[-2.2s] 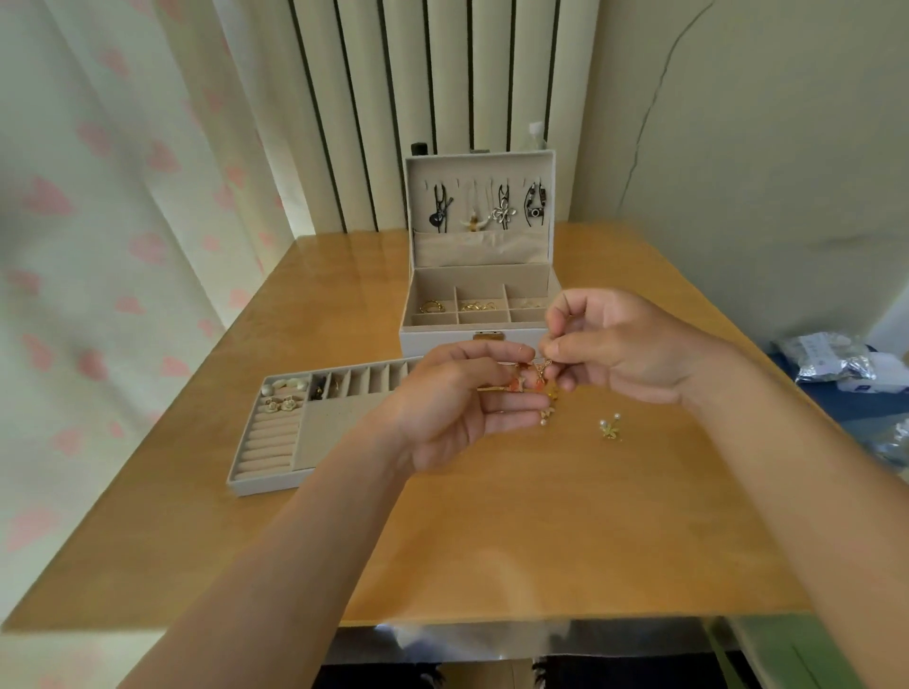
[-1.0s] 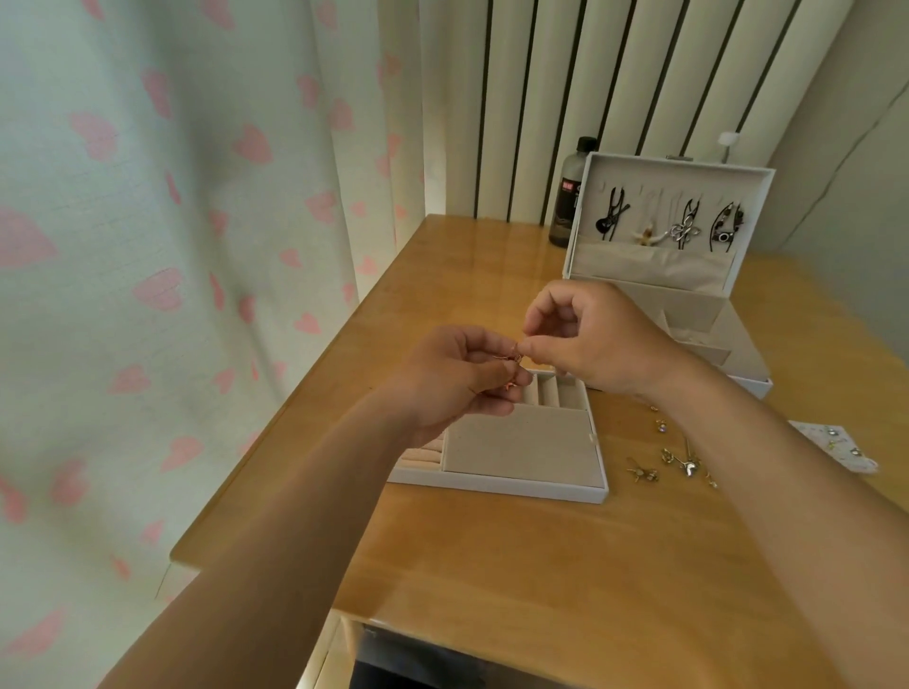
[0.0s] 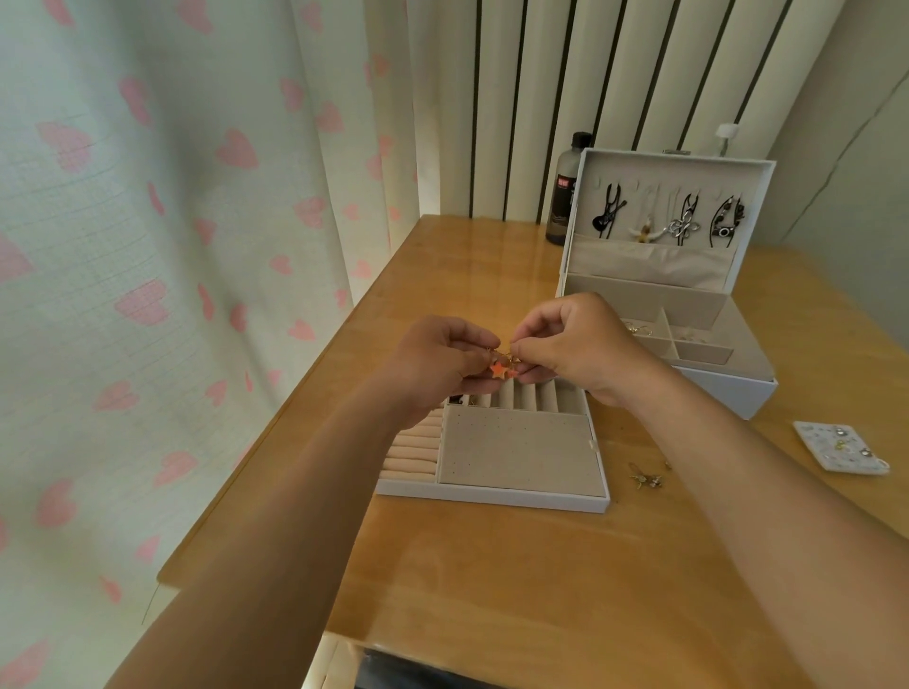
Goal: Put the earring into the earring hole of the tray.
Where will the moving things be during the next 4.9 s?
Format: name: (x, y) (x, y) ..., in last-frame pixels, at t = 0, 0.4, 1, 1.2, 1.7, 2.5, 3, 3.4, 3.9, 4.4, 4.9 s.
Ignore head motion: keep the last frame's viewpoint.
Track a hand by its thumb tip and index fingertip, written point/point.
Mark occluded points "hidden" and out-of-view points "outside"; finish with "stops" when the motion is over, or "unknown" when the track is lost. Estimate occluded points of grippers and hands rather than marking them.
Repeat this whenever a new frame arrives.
orange maple leaf earrings: (501, 368) (510, 366) (503, 394) (500, 399) stops
left hand: (485, 362)/(492, 353) (497, 368)/(498, 360) (458, 350)/(470, 342) (459, 355)/(469, 347) (450, 361)/(461, 353) (463, 364)/(477, 358) (589, 388)/(605, 385) (696, 454)/(707, 449) (685, 442)/(707, 440) (665, 435)/(686, 423) (713, 462)/(713, 456)
right hand: (517, 351)/(517, 349) (517, 358)/(518, 355) (510, 376)/(512, 372) (531, 374)/(512, 375) (520, 377)/(495, 380) (523, 392)/(487, 386) (664, 373)/(635, 372) (744, 418)/(719, 416) (750, 449)/(730, 445) (744, 467)/(729, 464) (744, 459)/(723, 451)

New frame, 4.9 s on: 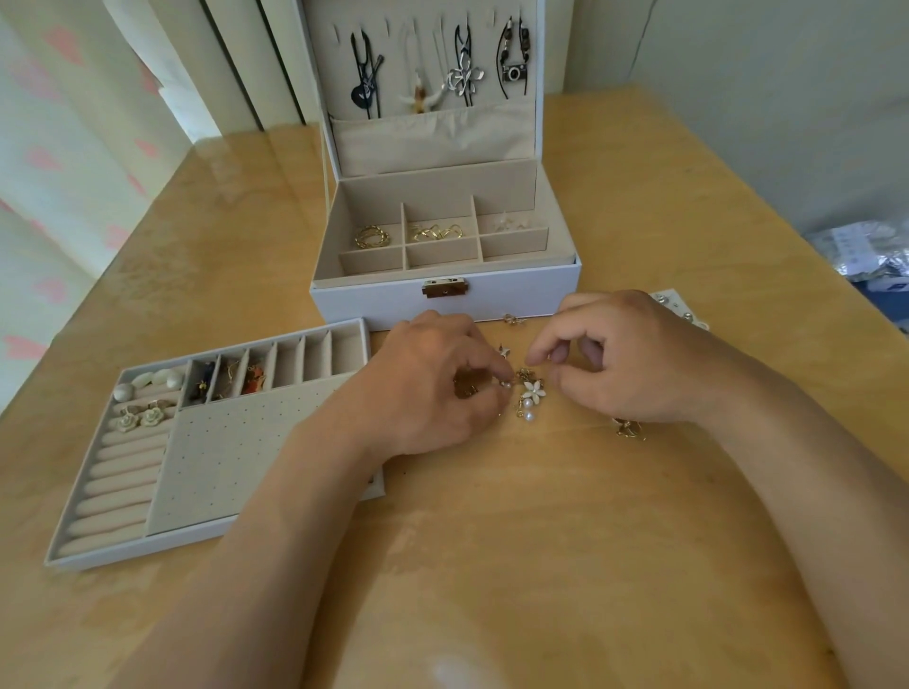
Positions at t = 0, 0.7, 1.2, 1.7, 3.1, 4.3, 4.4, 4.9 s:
white flower pearl earring: (531, 393) (531, 370) (529, 343) (529, 342) (546, 339) (536, 364) (535, 362) (527, 355)
white flower pearl earring: (628, 428) (628, 428) (628, 428) (628, 428) (628, 428) (629, 409) (616, 404) (617, 404)
left hand: (511, 389)/(520, 377) (514, 385)/(520, 369) (518, 346)/(520, 355) (516, 340)/(532, 364) (549, 349)/(547, 341) (555, 383)/(541, 363) (560, 384)/(542, 362) (543, 372)/(528, 354)
right hand: (552, 371)/(524, 371) (532, 371)/(537, 352) (541, 347)/(527, 332) (529, 353)/(515, 342) (551, 358)/(553, 334) (613, 392)/(610, 396) (612, 411)/(608, 396) (619, 408)/(618, 394)

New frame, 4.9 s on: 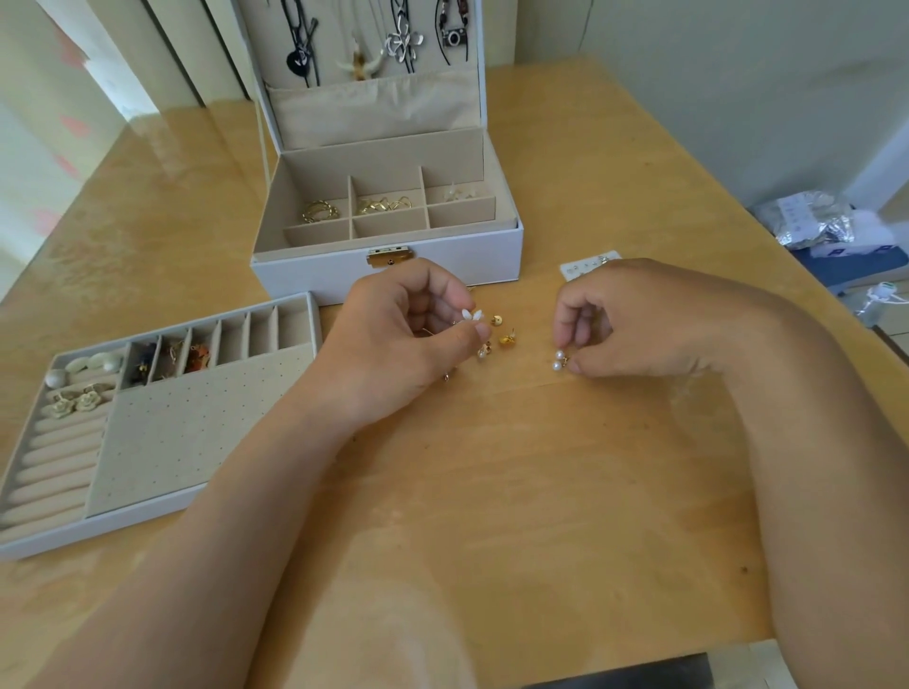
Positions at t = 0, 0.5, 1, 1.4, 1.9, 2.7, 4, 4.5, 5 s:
white flower pearl earring: (472, 318) (471, 312) (369, 251) (203, 272) (151, 264) (183, 272) (224, 334) (221, 347) (221, 352)
white flower pearl earring: (560, 361) (556, 328) (428, 269) (237, 279) (206, 317) (225, 347) stops
left hand: (486, 332)/(469, 314) (483, 327)/(467, 307) (376, 263)/(371, 249) (196, 275)/(206, 268) (144, 267)/(147, 253) (158, 276)/(165, 266) (187, 306)/(194, 301) (181, 297)/(183, 291) (178, 297)/(181, 289)
right hand: (562, 365)/(561, 351) (557, 313)/(551, 308) (443, 281)/(417, 257) (254, 302)/(230, 274) (225, 319)/(199, 303) (252, 304)/(207, 310) (228, 319)/(218, 307) (220, 329)/(217, 335) (218, 347)/(217, 349)

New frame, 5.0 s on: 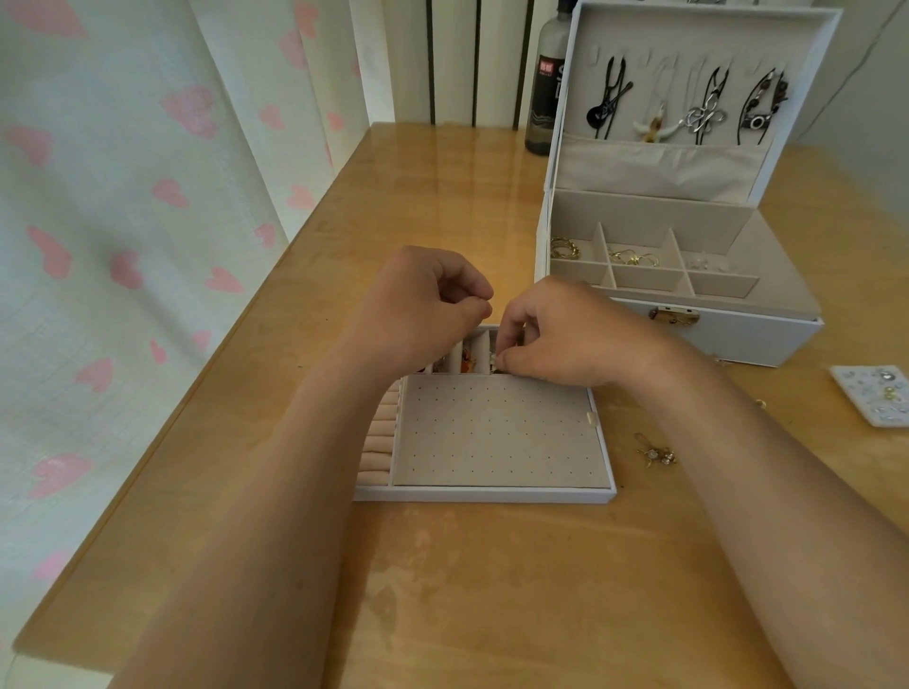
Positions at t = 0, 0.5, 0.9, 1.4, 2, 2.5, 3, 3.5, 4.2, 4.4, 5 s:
gold bow crystal earring: (670, 411) (670, 411) (670, 411) (670, 411) (670, 411) (670, 411) (670, 411) (670, 411) (670, 411) (668, 405) (661, 380)
left hand: (478, 304)/(489, 299) (477, 304)/(487, 297) (474, 300)/(484, 293) (471, 295)/(480, 290) (470, 292)/(478, 286) (467, 291)/(479, 285) (468, 290)/(480, 285) (513, 312)/(526, 310) (669, 406)/(679, 401) (668, 407)/(670, 401) (658, 387)/(678, 370)
right hand: (496, 357)/(494, 359) (499, 362)/(496, 363) (504, 353)/(503, 349) (502, 356)/(500, 359) (487, 360)/(495, 358) (495, 348)/(517, 360) (493, 352)/(508, 353) (550, 293)/(556, 306) (732, 405)/(721, 405) (742, 400)/(729, 401) (717, 435)/(711, 423)

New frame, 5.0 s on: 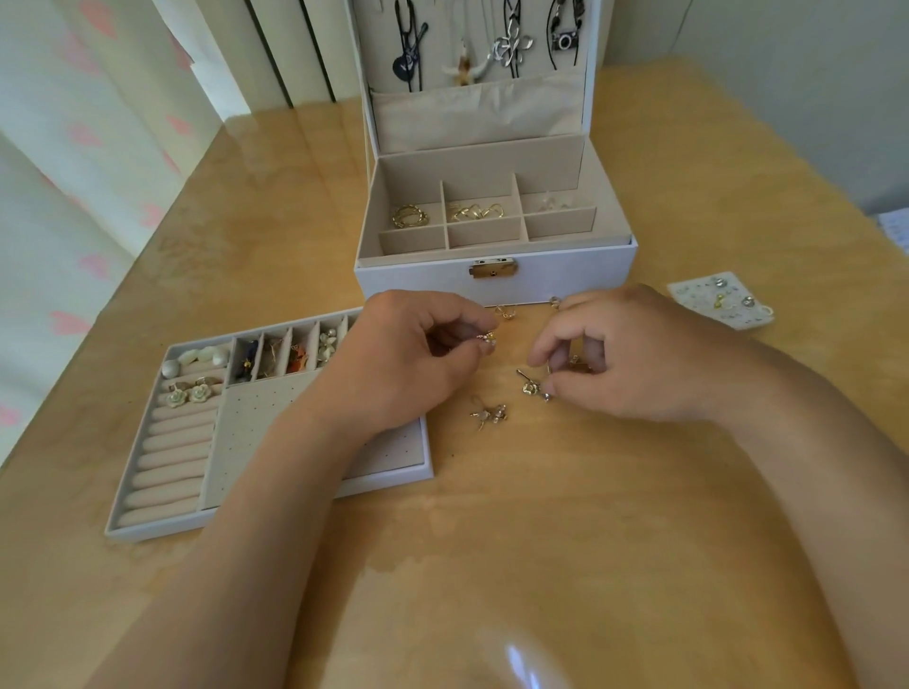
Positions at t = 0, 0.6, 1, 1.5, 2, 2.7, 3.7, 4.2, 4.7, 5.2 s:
gold bow crystal earring: (486, 338) (484, 331) (488, 326) (509, 325) (483, 305) (474, 312) (489, 339) (497, 353) stops
round crystal stud earring: (530, 388) (525, 368) (542, 342) (532, 337) (539, 344) (519, 403) (509, 405) stops
left hand: (483, 346)/(496, 325) (481, 343)/(496, 323) (489, 343)/(500, 316) (508, 346)/(511, 315) (482, 320)/(486, 299) (477, 326)/(474, 306) (490, 354)/(494, 334) (498, 362)/(502, 350) (499, 374)/(504, 356) (499, 372)/(504, 357)
right hand: (542, 383)/(529, 372) (530, 365)/(516, 362) (524, 366)/(544, 342) (513, 360)/(537, 332) (526, 360)/(536, 343) (503, 424)/(513, 391) (510, 412)/(519, 382) (610, 344)/(594, 344) (555, 379)/(546, 376) (552, 382)/(546, 360)

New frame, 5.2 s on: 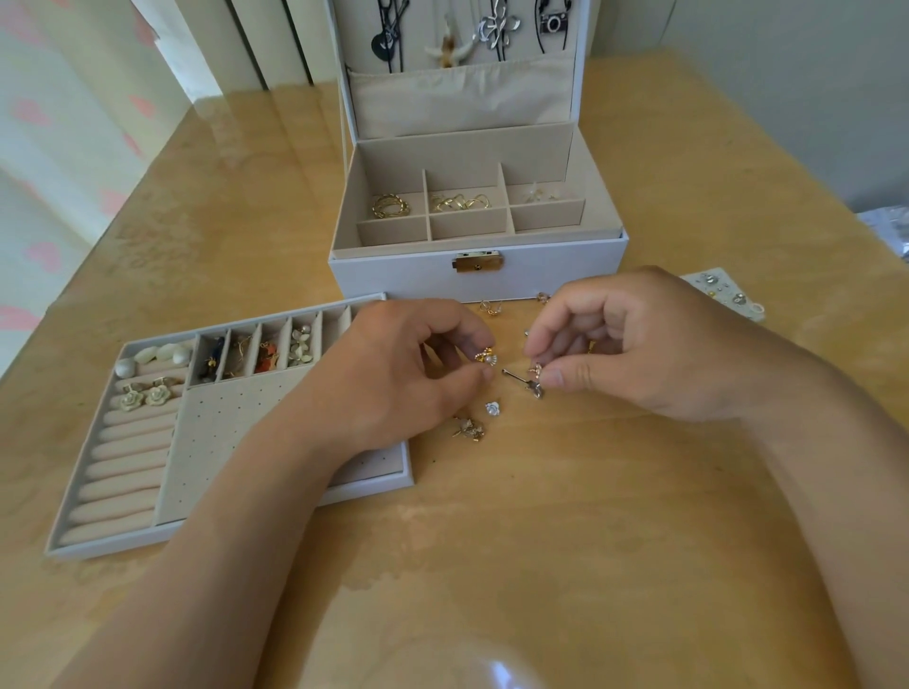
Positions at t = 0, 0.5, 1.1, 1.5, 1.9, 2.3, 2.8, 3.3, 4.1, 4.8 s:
gold bow crystal earring: (486, 355) (503, 343) (490, 348) (476, 344) (483, 350) (487, 354) (488, 356) (489, 356) (490, 366) (496, 331)
round crystal stud earring: (535, 372) (539, 337) (555, 358) (586, 362) (593, 395) stops
gold bow crystal earring: (557, 363) (557, 363) (557, 363) (557, 363) (557, 363) (555, 360) (557, 370) (593, 288) (611, 348) (564, 304)
left hand: (484, 371)/(488, 356) (509, 365)/(503, 332) (497, 364)/(488, 344) (467, 352)/(489, 332) (476, 357)/(488, 340) (484, 363)/(490, 346) (483, 364)/(489, 347) (485, 366)/(489, 349) (490, 375)/(498, 361) (494, 347)/(497, 327)
right hand: (540, 382)/(533, 359) (549, 355)/(535, 330) (554, 367)/(553, 357) (582, 371)/(586, 362) (617, 325)/(607, 328) (556, 366)/(543, 354) (558, 371)/(548, 362) (607, 286)/(598, 289) (614, 342)/(601, 348) (567, 312)/(563, 294)

